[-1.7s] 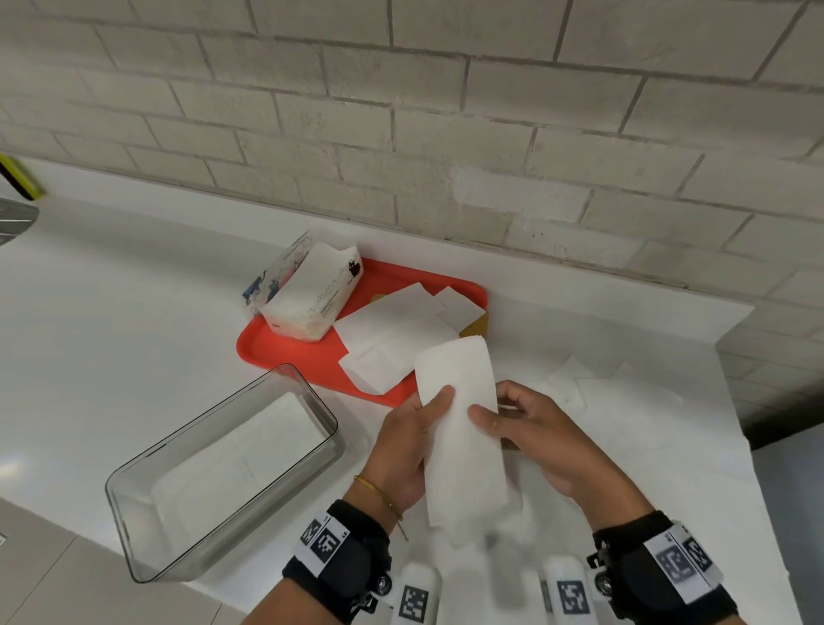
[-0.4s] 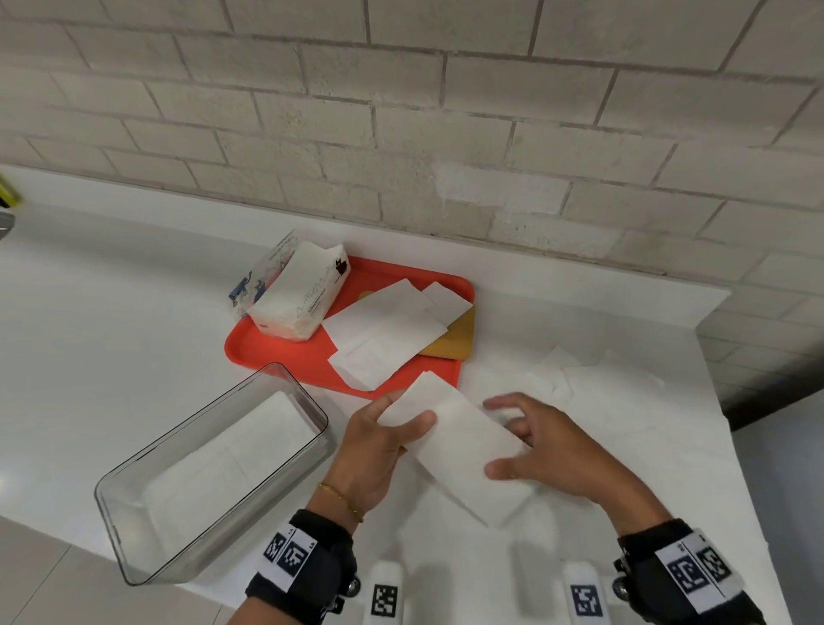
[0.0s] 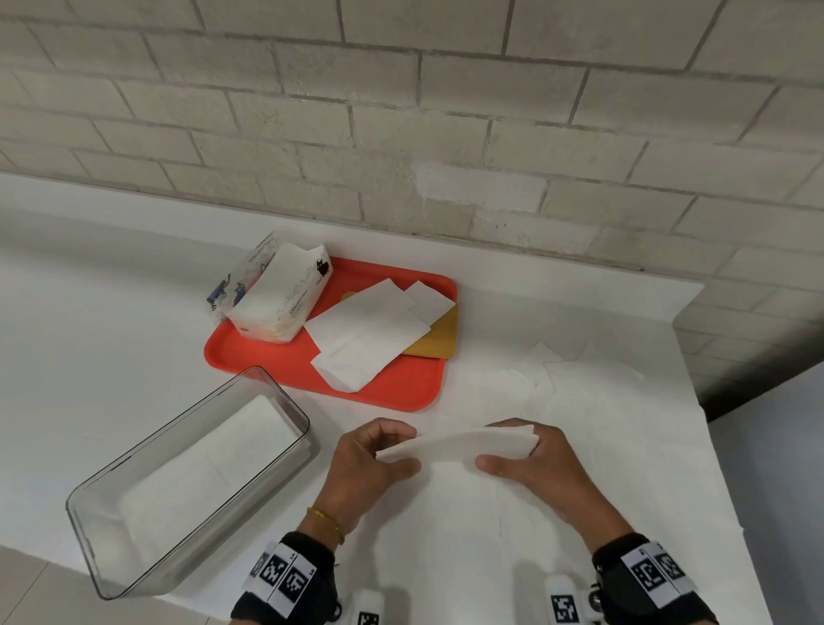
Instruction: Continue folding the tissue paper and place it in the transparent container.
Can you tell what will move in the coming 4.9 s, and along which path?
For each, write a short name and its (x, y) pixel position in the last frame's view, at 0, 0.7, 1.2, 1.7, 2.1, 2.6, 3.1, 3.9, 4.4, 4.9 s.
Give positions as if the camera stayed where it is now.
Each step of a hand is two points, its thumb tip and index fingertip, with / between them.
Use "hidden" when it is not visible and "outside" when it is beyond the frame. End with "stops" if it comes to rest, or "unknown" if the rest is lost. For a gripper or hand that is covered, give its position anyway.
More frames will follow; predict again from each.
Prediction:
folded white tissue stack: (458, 445) (417, 437) (132, 447) (182, 453) (175, 458) (187, 468) stops
bunch of white tissue sheets: (371, 332) (371, 332) (371, 332) (371, 332) (371, 325) (371, 322) (361, 312) (453, 407) (423, 413) (400, 384)
left hand: (419, 467)/(414, 440) (382, 432)/(385, 430) (148, 472)/(155, 478) (182, 491)/(156, 481) (151, 527)/(128, 503) (128, 533)/(119, 517) (243, 413)/(218, 386) (394, 364)/(434, 373) (394, 346)/(405, 354) (376, 351)/(396, 365)
right hand: (476, 464)/(483, 433) (448, 429)/(449, 418) (416, 357)/(380, 309) (395, 344)/(370, 317) (396, 339)/(374, 321) (391, 335)/(383, 324) (389, 314)/(395, 319) (441, 415)/(431, 406) (429, 444)/(421, 437) (512, 406)/(488, 375)

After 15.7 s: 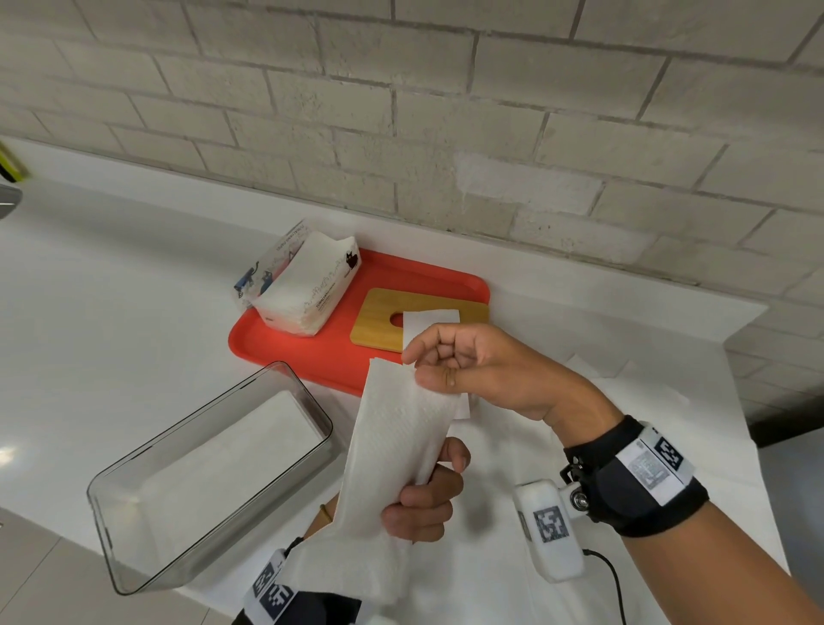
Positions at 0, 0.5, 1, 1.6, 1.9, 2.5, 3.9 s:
bunch of white tissue sheets: (386, 470) (399, 477) (393, 499) (425, 469) (449, 451) (451, 426) (484, 571)
single white tissue sheet: (433, 338) (433, 338) (433, 338) (432, 336) (439, 335) (505, 350) hidden
right hand: (419, 380)/(407, 366) (410, 377)/(409, 385) (417, 360)/(415, 364) (446, 346)/(461, 353) (447, 352)/(445, 330) (468, 428)/(456, 394) (503, 567)/(481, 537)

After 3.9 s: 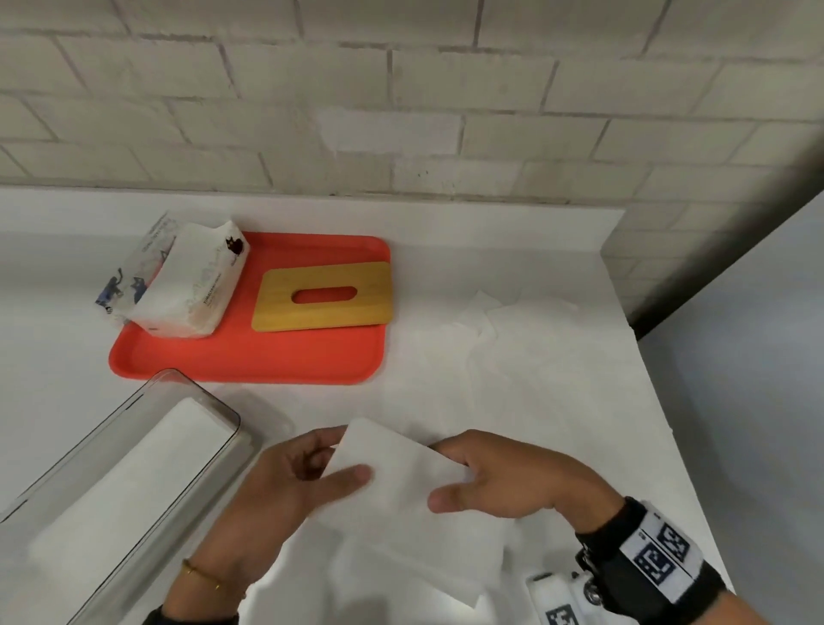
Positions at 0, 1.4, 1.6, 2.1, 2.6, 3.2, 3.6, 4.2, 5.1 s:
bunch of white tissue sheets: (412, 505) (442, 499) (448, 507) (447, 435) (451, 442) (442, 449) (409, 456) (342, 465) (139, 491)
left hand: (374, 478)/(366, 442) (445, 446)/(468, 437) (460, 415)/(486, 419) (422, 382)/(449, 383) (420, 462)/(404, 398) (405, 477)/(401, 453) (378, 475)/(371, 456) (265, 497)/(269, 477) (5, 588)/outside
right hand: (429, 495)/(406, 477) (587, 411)/(612, 392) (541, 401)/(563, 399) (463, 468)/(467, 442) (510, 457)/(510, 449) (473, 473)/(476, 449) (445, 476)/(445, 452) (388, 445)/(382, 435) (183, 425)/(185, 404)

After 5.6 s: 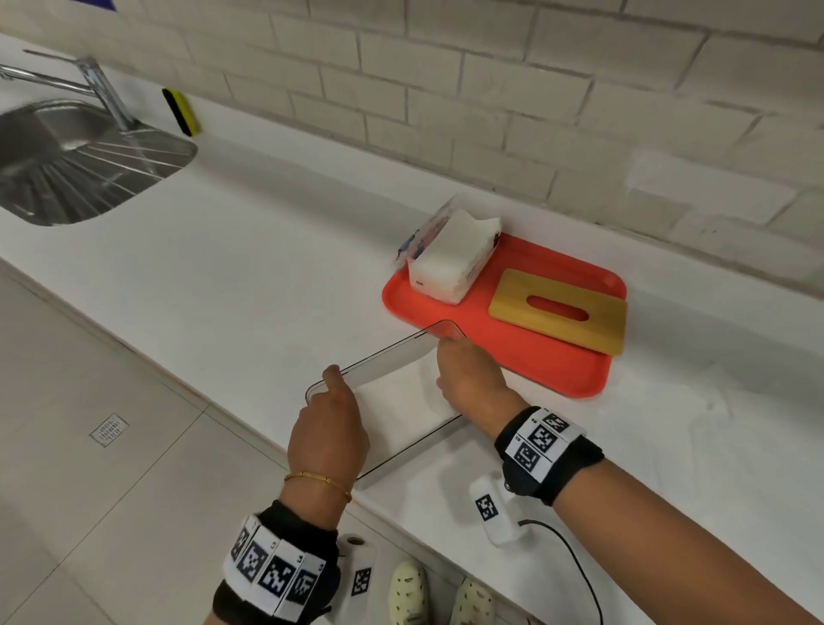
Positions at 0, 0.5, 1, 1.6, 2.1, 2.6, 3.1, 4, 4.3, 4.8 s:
bunch of white tissue sheets: (399, 406) (412, 382) stops
narrow folded white tissue: hidden hidden hidden (703, 469) (720, 485) (730, 511) (795, 568) (794, 529) (777, 499) (785, 494)
white tissue sheet: hidden hidden (733, 562) (733, 562) (753, 560) (800, 579) outside outside outside outside
left hand: (336, 426)/(329, 367) (393, 445)/(395, 417) (664, 495)/(661, 478) (760, 532)/(703, 447) (739, 459)/(734, 456) (736, 480)/(744, 483) (799, 522)/(813, 531) (788, 480)/(792, 490) (788, 458)/(792, 472) (787, 458)/(798, 454)
right hand: (452, 371)/(449, 359) (504, 357)/(510, 344) (769, 536)/outside outside outside outside outside outside outside outside

